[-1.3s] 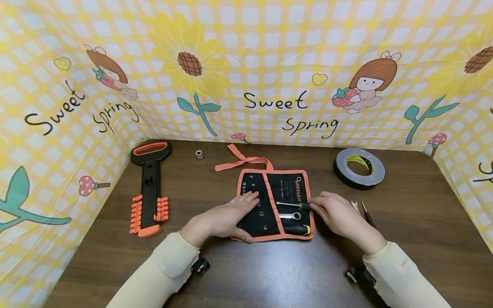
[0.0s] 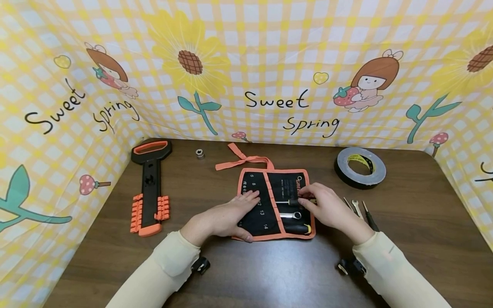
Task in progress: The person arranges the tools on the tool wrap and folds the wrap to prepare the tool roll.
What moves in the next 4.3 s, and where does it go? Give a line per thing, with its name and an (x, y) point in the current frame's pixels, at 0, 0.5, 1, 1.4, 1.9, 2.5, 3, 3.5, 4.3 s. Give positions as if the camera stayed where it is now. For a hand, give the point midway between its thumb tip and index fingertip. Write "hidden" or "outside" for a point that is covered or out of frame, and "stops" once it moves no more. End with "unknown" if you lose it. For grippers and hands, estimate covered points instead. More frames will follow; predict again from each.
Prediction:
black screwdriver with yellow patches: (293, 203) (292, 201) (287, 202) (285, 203) stops

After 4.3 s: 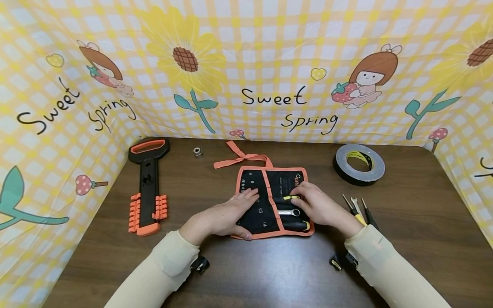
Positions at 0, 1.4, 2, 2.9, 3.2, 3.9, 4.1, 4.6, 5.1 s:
yellow-handled screwdriver: (356, 213) (356, 213) (356, 213) (356, 213) (356, 213) (365, 223) (362, 222) (357, 214) (351, 207)
right hand: (282, 198) (283, 197) (291, 197) (335, 206) (346, 213) (352, 230) (352, 229) (351, 221) (345, 209)

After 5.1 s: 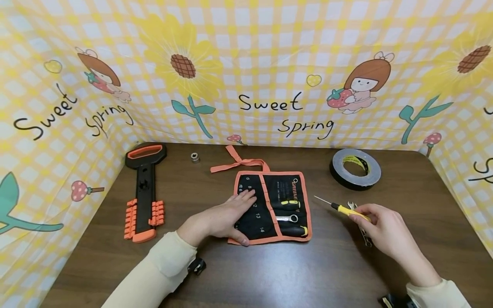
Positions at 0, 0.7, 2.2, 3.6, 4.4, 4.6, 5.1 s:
yellow-handled screwdriver: (345, 210) (321, 200) (290, 195) (277, 195) stops
right hand: (342, 213) (319, 202) (287, 193) (279, 193) (276, 189) (286, 188) (314, 198)

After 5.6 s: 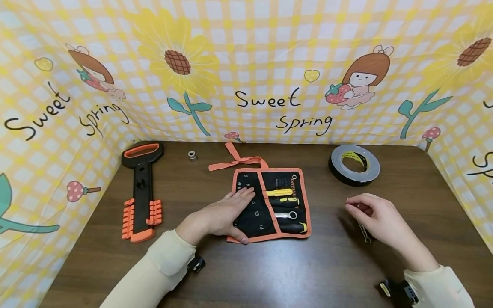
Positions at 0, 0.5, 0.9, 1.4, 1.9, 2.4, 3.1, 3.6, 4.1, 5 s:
small silver wrench: (363, 229) (363, 229) (358, 219) (354, 217) (353, 213) (339, 201) (316, 189) (300, 184) (286, 182) (276, 185)
right hand: (336, 206) (350, 221) (350, 227) (349, 228) (350, 222) (339, 208) (317, 193) (301, 187) (289, 184) (278, 183)

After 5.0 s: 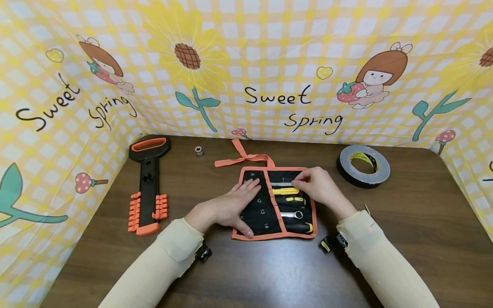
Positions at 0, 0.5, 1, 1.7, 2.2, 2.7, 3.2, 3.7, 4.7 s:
small black screwdriver: (368, 210) (368, 210) (368, 210) (368, 210) (368, 210) (368, 210) (368, 210) (368, 210) (376, 226)
right hand: (285, 182) (291, 180) (289, 181) (280, 182) (274, 183) (274, 181) (292, 184) (324, 197) (367, 226)

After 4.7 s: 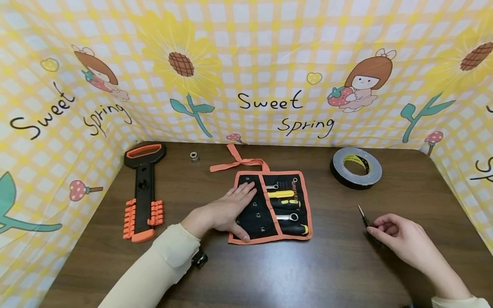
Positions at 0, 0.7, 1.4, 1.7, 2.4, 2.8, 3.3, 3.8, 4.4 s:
small black screwdriver: (368, 226) (365, 224) (359, 215) (353, 210) (334, 201) (321, 196) (308, 189) (300, 184) (286, 180)
right hand: (361, 227) (360, 228) (352, 219) (348, 214) (333, 203) (322, 199) (310, 192) (301, 187) (287, 181)

